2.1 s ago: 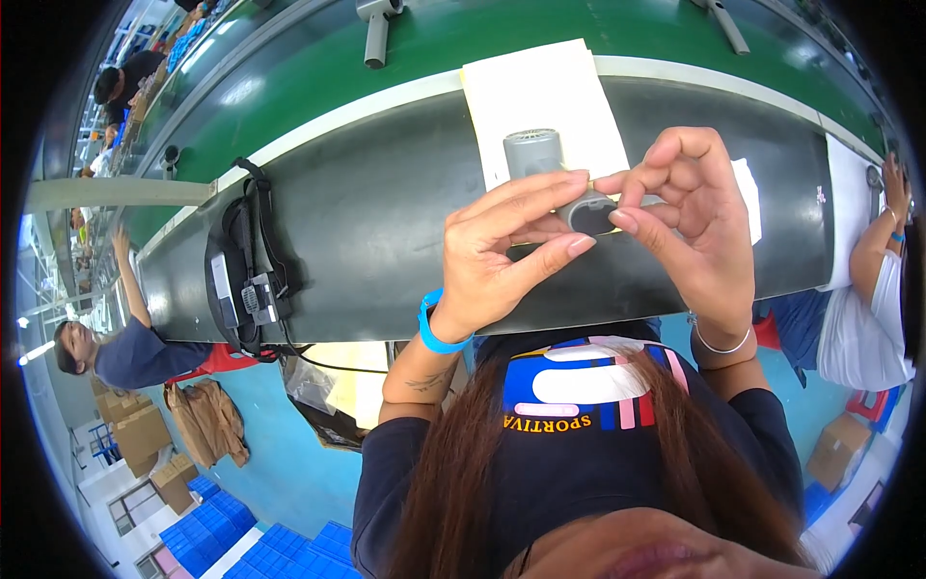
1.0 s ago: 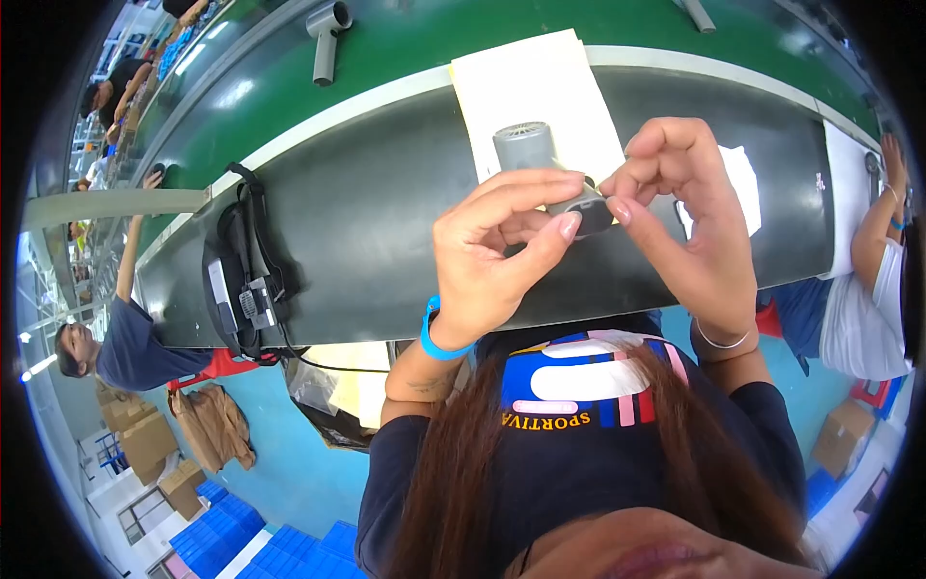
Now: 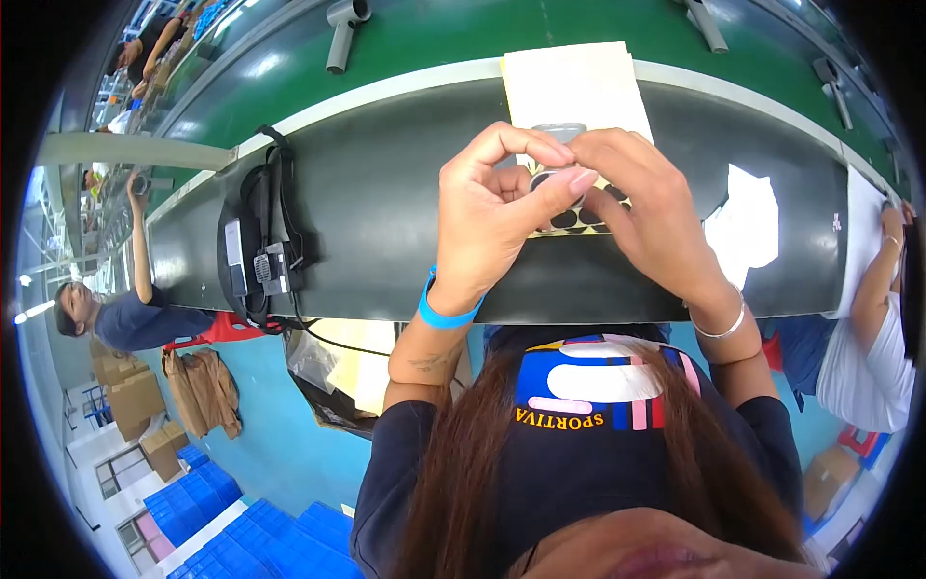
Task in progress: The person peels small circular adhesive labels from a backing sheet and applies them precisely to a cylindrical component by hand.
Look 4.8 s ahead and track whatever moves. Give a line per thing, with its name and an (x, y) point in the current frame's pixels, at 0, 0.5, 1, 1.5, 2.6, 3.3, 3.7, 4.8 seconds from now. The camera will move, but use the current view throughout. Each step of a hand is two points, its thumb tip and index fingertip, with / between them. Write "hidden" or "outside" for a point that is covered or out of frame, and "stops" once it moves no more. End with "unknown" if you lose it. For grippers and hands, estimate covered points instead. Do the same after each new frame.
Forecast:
grey plastic fan housing: (558, 159) (571, 156) (570, 152) (544, 149) (323, 157) stops
grey plastic fan housing: (703, 22) (703, 22) (703, 22) (703, 22) (703, 22) (536, 15) (512, 101) (652, 140)
black round adhesive label: (554, 187) (578, 177) (573, 170) (557, 160) hidden hidden hidden hidden
left hand: (578, 176)/(562, 154) (590, 211)/(576, 148) (603, 212)/(578, 143) (568, 172)/(533, 139) (575, 49)/(556, 24) (525, 59)/(549, 40) (479, 148)/(492, 123) (572, 185)/(584, 167)
right hand: (593, 193)/(577, 153) (597, 186)/(583, 147) (597, 185)/(582, 149) (594, 161)/(572, 119) (609, 168)/(604, 157) (604, 167)/(596, 155) (556, 193)/(557, 185) (585, 178)/(612, 142)

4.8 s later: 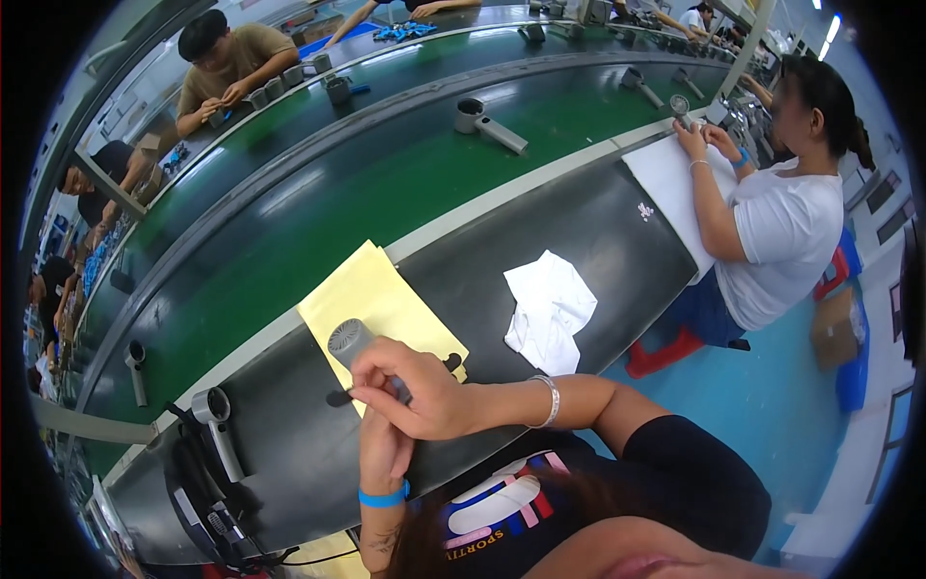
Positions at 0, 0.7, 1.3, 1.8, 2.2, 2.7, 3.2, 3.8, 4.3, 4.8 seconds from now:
grey plastic fan housing: (365, 358) (316, 389) (347, 384) (353, 378) (354, 378) (354, 377) (354, 377) (354, 379) (347, 382) (333, 384)
black round adhesive label: (339, 398) (364, 373) (404, 394) (410, 389) (408, 390) (407, 389) (405, 387) (401, 388) (388, 385) (358, 388)
left hand: (377, 388)/(384, 366) (365, 400)/(336, 372) (414, 403)/(382, 364) (409, 399)/(393, 362) (408, 399)/(392, 362) unknown
right hand: (358, 396)/(353, 367) (381, 367)/(371, 357) (422, 377)/(413, 343) (429, 372)/(418, 343) (427, 374)/(417, 345) (424, 374)/(416, 344) (425, 374)/(416, 343) (424, 373)/(409, 341) (419, 354)/(396, 321) (387, 376)/(353, 361)

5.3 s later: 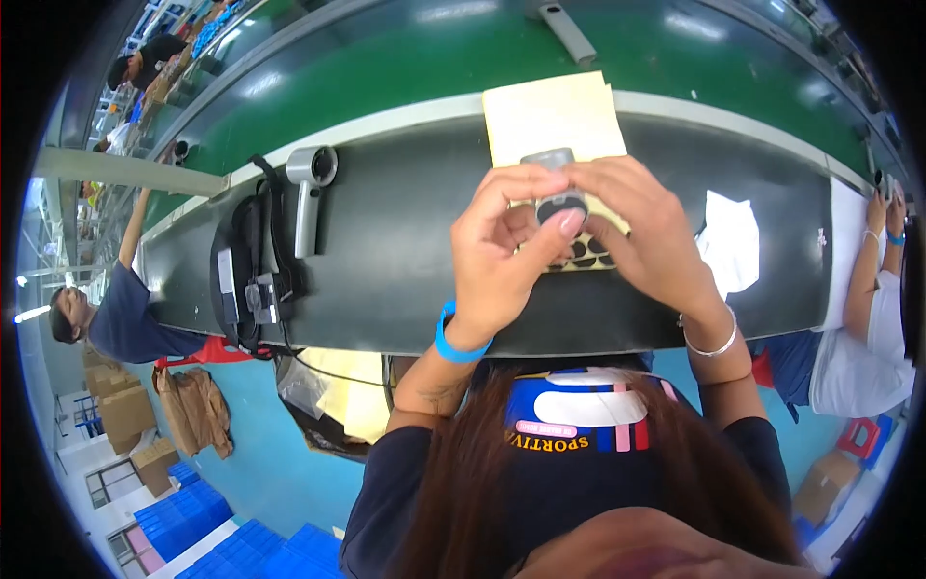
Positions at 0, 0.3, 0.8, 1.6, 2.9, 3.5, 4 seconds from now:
grey plastic fan housing: (554, 182) (576, 176) (666, 28) (436, 28) stops
grey plastic fan housing: (566, 30) (566, 30) (566, 30) (537, 148) (546, 226) (562, 202) (567, 203)
black round adhesive label: (561, 211) (604, 245) hidden hidden hidden hidden hidden
black round adhesive label: hidden hidden hidden hidden (659, 219) (606, 238) (607, 240)
left hand: (579, 234)/(562, 181) (606, 260)/(607, 211) (553, 240)/(547, 188) (549, 202)/(494, 115) (539, 192)/(574, 171) (581, 254)/(601, 204) (581, 253)/(598, 204)
right hand: (593, 218)/(569, 177) (592, 225)/(573, 183) (679, 50)/(649, 24) (530, 184)/(523, 124) (671, 224)/(678, 217) (633, 239)/(666, 190) (630, 240)/(660, 195)

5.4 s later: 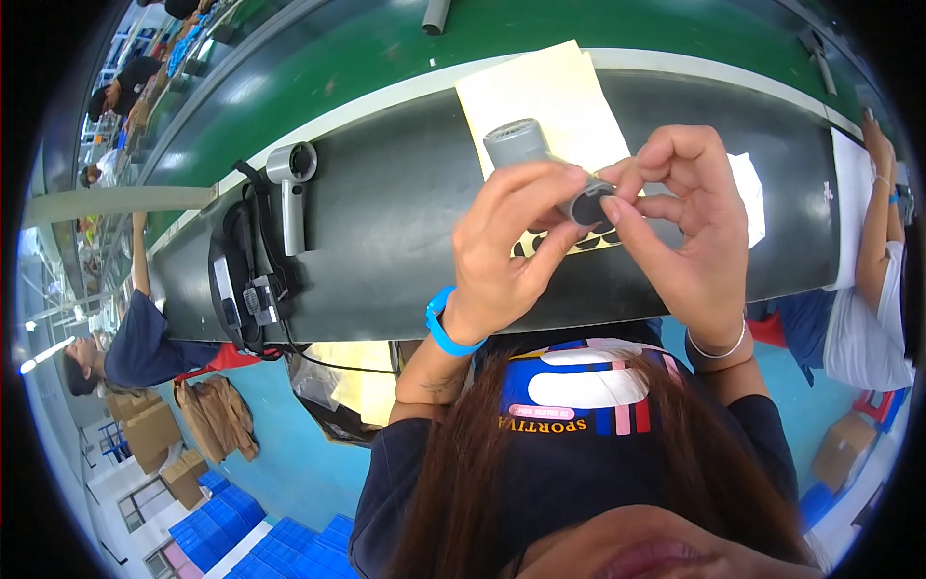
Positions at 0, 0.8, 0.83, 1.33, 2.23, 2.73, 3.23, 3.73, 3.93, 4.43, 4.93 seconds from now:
grey plastic fan housing: (544, 166) (516, 158) (508, 156) outside stops
grey plastic fan housing: (819, 61) (819, 61) (819, 61) (819, 61) (819, 61) (819, 61) (819, 61) outside (585, 50) (516, 146) (492, 162)
black round adhesive label: (590, 207) (577, 183) (570, 178) (550, 48) hidden hidden hidden hidden hidden hidden hidden
black round adhesive label: hidden hidden hidden hidden hidden hidden hidden hidden hidden (606, 79) (678, 161)
left hand: (573, 223)/(584, 178) (551, 208)/(567, 186) (545, 206)/(568, 181) (492, 164)/(439, 97) (553, 231)/(538, 155) (563, 215)/(543, 149) (540, 214)/(530, 160) (539, 215)/(527, 160) (533, 201)/(513, 141) (544, 171)/(505, 125) (500, 187)/(477, 131)
right hand: (616, 206)/(639, 154) (628, 166)/(625, 102) (613, 172)/(596, 109) (563, 24)/outside (585, 204)/(587, 195) (599, 198)/(600, 195) (749, 46)/(763, 37) (724, 15)/outside (633, 102)/(684, 14) (593, 180)/(633, 100) (689, 177)/(707, 163)

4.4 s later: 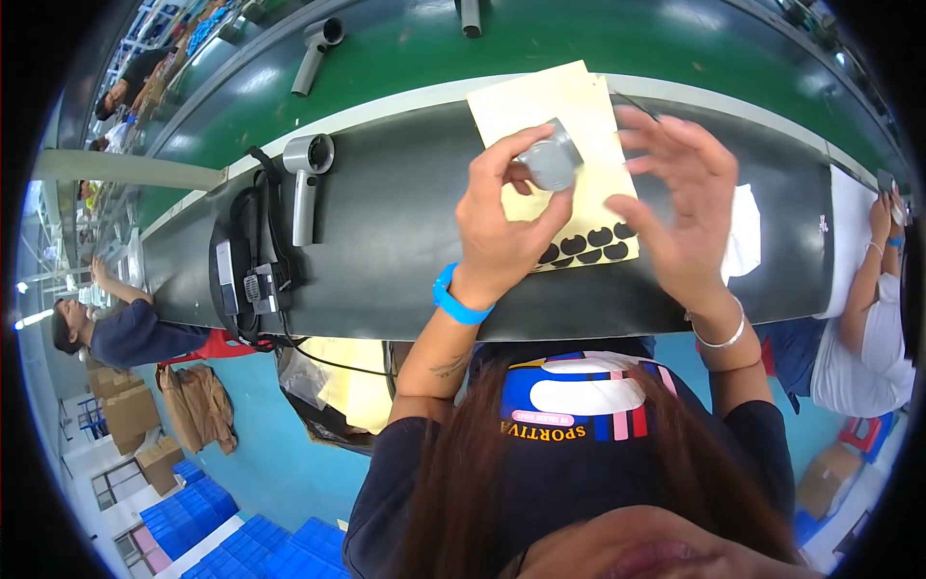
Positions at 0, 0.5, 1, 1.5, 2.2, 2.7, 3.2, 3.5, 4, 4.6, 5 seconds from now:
grey plastic fan housing: (550, 156) (525, 168) (582, 159) (577, 166) (590, 177) (598, 171) (597, 170) (605, 169) (597, 172) (547, 163) (486, 116)
black round adhesive label: (632, 104) (689, 184) (616, 218) (633, 217) (614, 232) (615, 231) (610, 228) (613, 229) (617, 234) (571, 216) (561, 165)
left hand: (563, 185)/(533, 137) (521, 196)/(508, 140) (565, 212)/(596, 171) (570, 225)/(589, 185) (597, 253)/(601, 191) (595, 243)/(604, 190) (595, 243)/(603, 193) (596, 242)/(603, 196) (598, 241)/(601, 204) (557, 223)/(559, 189) (520, 173)/(504, 160)
right hand: (611, 196)/(655, 125) (697, 200)/(715, 188) (644, 220)/(672, 159) (652, 222)/(660, 201) (638, 228)/(664, 170) (634, 231)/(663, 174) (633, 230)/(663, 177) (633, 230)/(663, 181) (643, 230)/(671, 181) (619, 203)/(617, 135) (590, 133)/(529, 112)

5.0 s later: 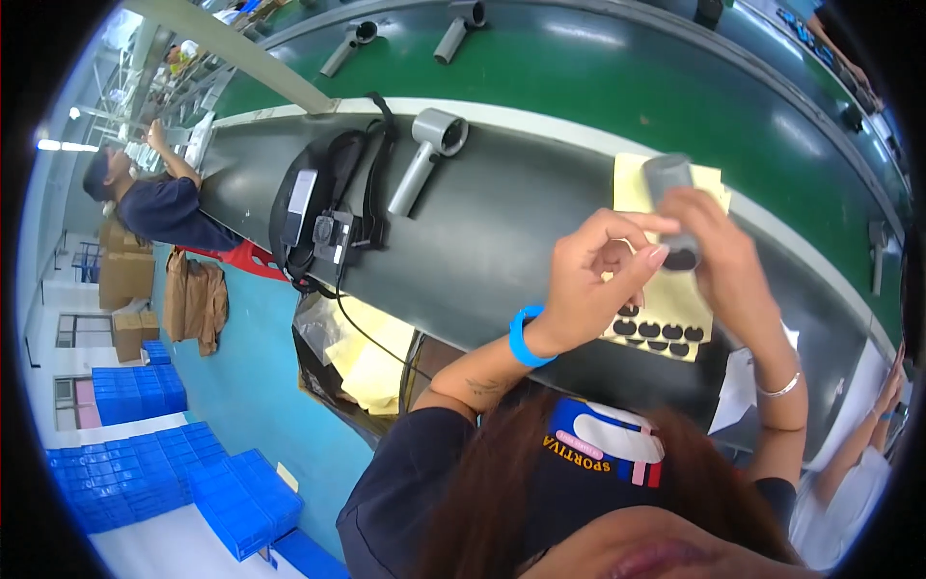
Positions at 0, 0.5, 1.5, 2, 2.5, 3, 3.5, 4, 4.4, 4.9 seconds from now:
grey plastic fan housing: (673, 210) (746, 115) (764, 113) stops
grey plastic fan housing: (878, 253) (878, 253) (878, 253) (878, 253) (857, 223) (743, 281) (729, 286) (766, 308) (783, 312) (787, 315)
black round adhesive label: hidden hidden hidden hidden hidden (758, 260) (718, 322) (710, 318) stops
left hand: (656, 258)/(650, 242) (646, 241)/(651, 233) (634, 274)/(641, 250) (630, 271)/(641, 251) (632, 277)/(642, 255) (685, 308)/(709, 282) (680, 289)/(702, 260) (685, 337)/(715, 280) (690, 337)/(716, 286) (695, 338)/(717, 289)
right hand: (711, 244)/(677, 204) (760, 145)/(738, 109) (624, 315)/(632, 308) (806, 262)/(804, 261) (850, 242)/(869, 242) (707, 315)/(765, 273) (733, 336)/(750, 323) (727, 327)/(772, 298) stops

